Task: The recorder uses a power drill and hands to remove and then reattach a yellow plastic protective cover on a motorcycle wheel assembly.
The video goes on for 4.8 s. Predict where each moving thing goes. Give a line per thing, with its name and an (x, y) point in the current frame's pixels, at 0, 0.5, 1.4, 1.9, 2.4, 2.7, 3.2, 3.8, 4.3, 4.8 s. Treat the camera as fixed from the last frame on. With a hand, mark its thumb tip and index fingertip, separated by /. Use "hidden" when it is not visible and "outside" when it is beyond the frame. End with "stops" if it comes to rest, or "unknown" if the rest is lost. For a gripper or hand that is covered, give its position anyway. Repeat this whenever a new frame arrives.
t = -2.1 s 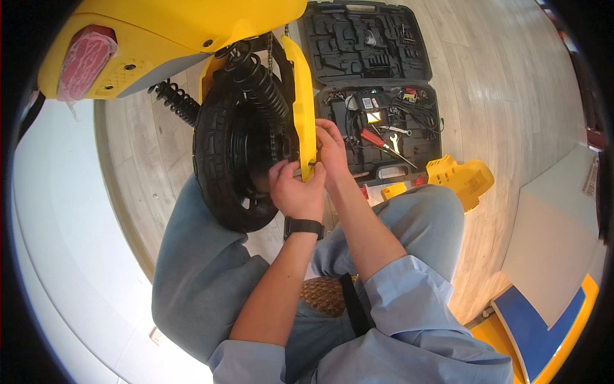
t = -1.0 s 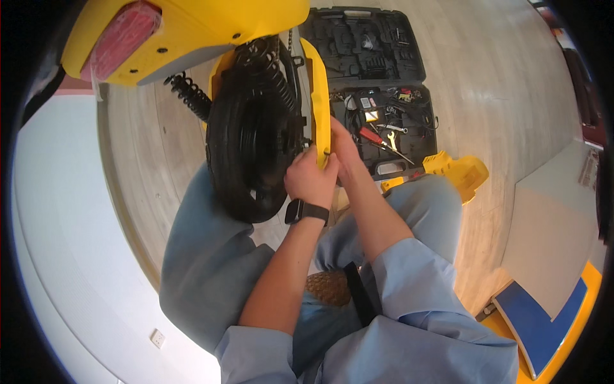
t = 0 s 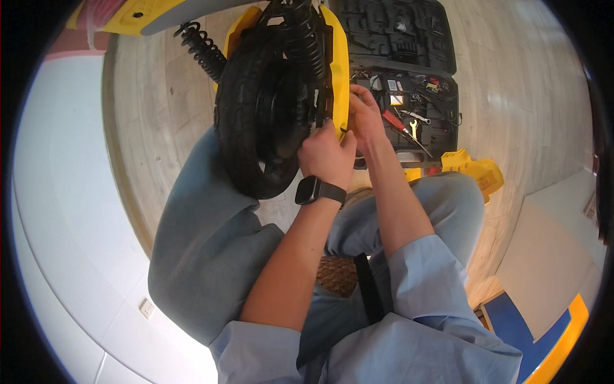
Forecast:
left hand: (348, 133)/(335, 129) (346, 137)/(333, 133) (339, 138)/(324, 130) (334, 136)/(315, 129) (337, 129)/(314, 125) (341, 132)/(322, 126) (341, 133)/(320, 127) (338, 129)/(319, 127) stops
right hand: (345, 92)/(345, 86) (345, 96)/(343, 92) (340, 97)/(340, 94) (340, 102)/(339, 96) (338, 115)/(339, 99) (345, 125)/(339, 99) (344, 128)/(338, 99) (340, 124)/(337, 99) stops

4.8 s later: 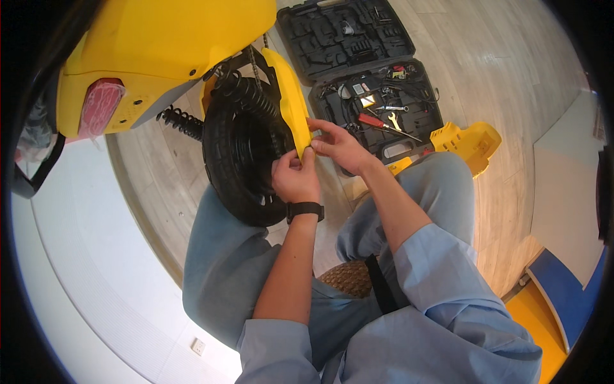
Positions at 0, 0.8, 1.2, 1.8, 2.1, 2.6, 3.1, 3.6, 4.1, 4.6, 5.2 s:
yellow plastic protective cover: (292, 101) (294, 101) (298, 100) (299, 99) (301, 96) (296, 97) (294, 100) (297, 102) (303, 96) (304, 94) (339, 61)
left hand: (309, 151)/(299, 153) (312, 151)/(300, 152) (313, 160)/(304, 150) (317, 161)/(307, 148) (318, 158)/(307, 145) (315, 156)/(303, 145) (300, 175)/(301, 158) (357, 196)/(363, 208) (347, 189)/(356, 209) (355, 184)/(362, 196) (328, 172)/(332, 166)
right hand: (314, 145)/(307, 122) (316, 146)/(308, 125) (318, 144)/(311, 124) (319, 143)/(312, 123) (321, 140)/(313, 121) (318, 139)/(309, 118) (314, 136)/(308, 115) (311, 139)/(306, 118) (318, 125)/(312, 113) (311, 121)/(312, 113) (365, 90)/(344, 93)

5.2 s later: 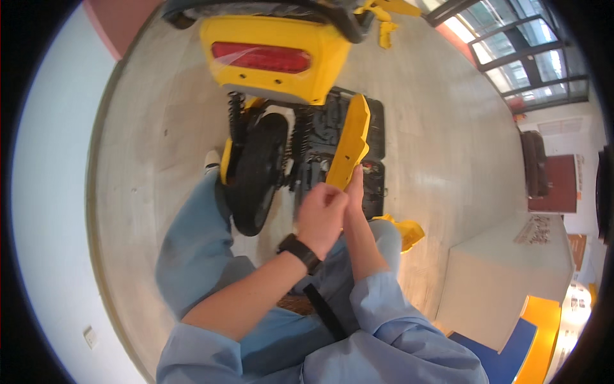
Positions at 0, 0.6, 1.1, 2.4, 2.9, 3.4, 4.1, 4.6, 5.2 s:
yellow plastic protective cover: (351, 144) (398, 148) (382, 168) (371, 172) (374, 177) (371, 171) (366, 170) (373, 168) (366, 169)
small black bolt: hidden hidden (413, 270) hidden (407, 295) (409, 301) (403, 288) stops
left hand: (343, 196)/(343, 195) (392, 205)/(400, 192) (379, 202)/(400, 202) (377, 205)/(400, 205) unknown
right hand: (358, 168)/(341, 164) (399, 238)/(410, 200) (377, 244)/(409, 208) (392, 252)/(405, 214) (413, 257)/(406, 216) (375, 267)/(404, 215) (397, 261)/(404, 226) (394, 260)/(404, 244) (377, 270)/(391, 266)

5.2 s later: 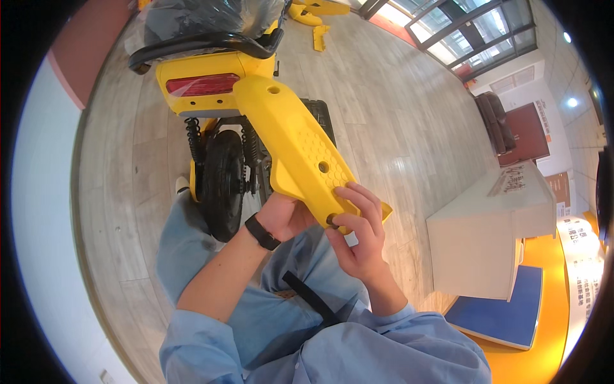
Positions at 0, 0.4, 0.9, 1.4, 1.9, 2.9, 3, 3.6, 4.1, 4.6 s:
yellow plastic protective cover: (296, 149) (297, 148) (296, 148) (307, 153) (308, 153) (328, 139) (324, 141) (286, 162) (273, 163) (270, 161)
left hand: (308, 173)/(331, 172) (308, 172)/(331, 171) (307, 171)/(330, 170) (314, 172)/(333, 171) (320, 182)/(336, 179) (289, 171)/(294, 173) (280, 184)/(285, 188) (257, 209)/(261, 208) (253, 201)/(259, 201) (252, 199)/(258, 201)
right hand: (329, 229)/(336, 220) (334, 230)/(340, 220) (336, 229)/(340, 218) (328, 237)/(338, 198) (340, 228)/(338, 183) (337, 188)/(337, 159) (327, 186)/(329, 163) (283, 198)/(288, 181) (271, 198)/(276, 179) (269, 198)/(272, 178)

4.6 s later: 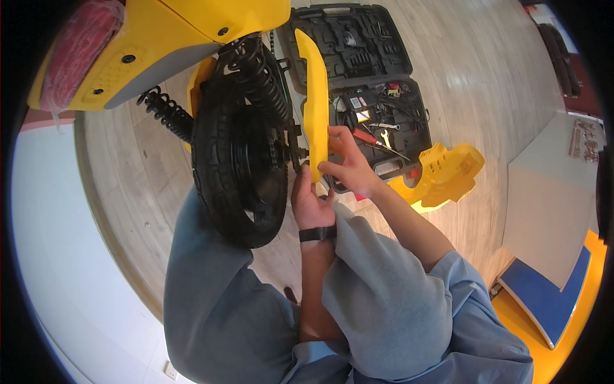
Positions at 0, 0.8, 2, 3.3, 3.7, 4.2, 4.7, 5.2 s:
yellow plastic protective cover: (316, 104) (300, 100) (304, 105) (289, 112) (295, 108) (295, 108) (296, 107) (290, 111)
left hand: (295, 168)/(306, 163) (305, 168)/(303, 160) (308, 154)/(279, 167) (284, 159)/(285, 154) (303, 169)/(283, 161) (299, 171)/(295, 159) (292, 163)/(296, 155) (283, 164)/(292, 153)
right hand: (321, 167)/(323, 132) (315, 164)/(312, 132) (324, 141)/(313, 128) (307, 165)/(304, 130) (314, 165)/(310, 132) (311, 165)/(311, 129) (311, 165)/(311, 130) (306, 168)/(307, 132)

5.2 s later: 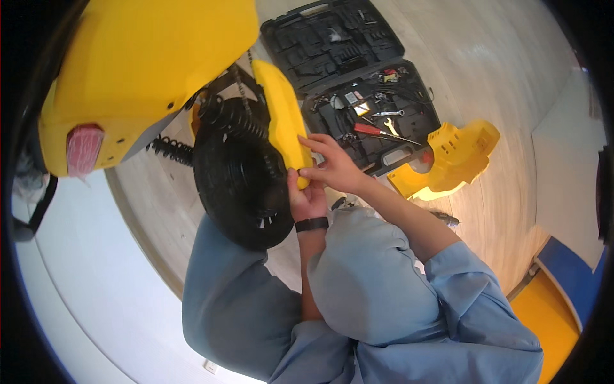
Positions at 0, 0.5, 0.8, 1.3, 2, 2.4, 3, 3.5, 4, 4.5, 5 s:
yellow plastic protective cover: (284, 121) (273, 127) (262, 125) (268, 128) (276, 127) stops
black and red cordless drill: (442, 220) (442, 220) (442, 220) (444, 229) (395, 146) (378, 142) (375, 135) (376, 133) (386, 167) (384, 164) (380, 162)
left hand: (288, 170)/(297, 158) (278, 169)/(286, 158) (263, 166)/(276, 155) (267, 174)/(276, 161) (279, 172)/(285, 159) (285, 172)/(289, 158) (284, 172)/(288, 158) (286, 172)/(289, 158) (283, 171)/(289, 156) (283, 172)/(288, 156) (279, 174)/(286, 157)
right hand: (306, 172)/(302, 138) (359, 203)/(355, 193) (413, 243)/(421, 240) (430, 230)/(437, 236) (384, 165)/(372, 169) (372, 163)/(359, 168) (371, 154)/(362, 160) (370, 154)/(362, 159) (382, 194)/(368, 191) (381, 189)/(367, 188) (380, 187)/(367, 186)

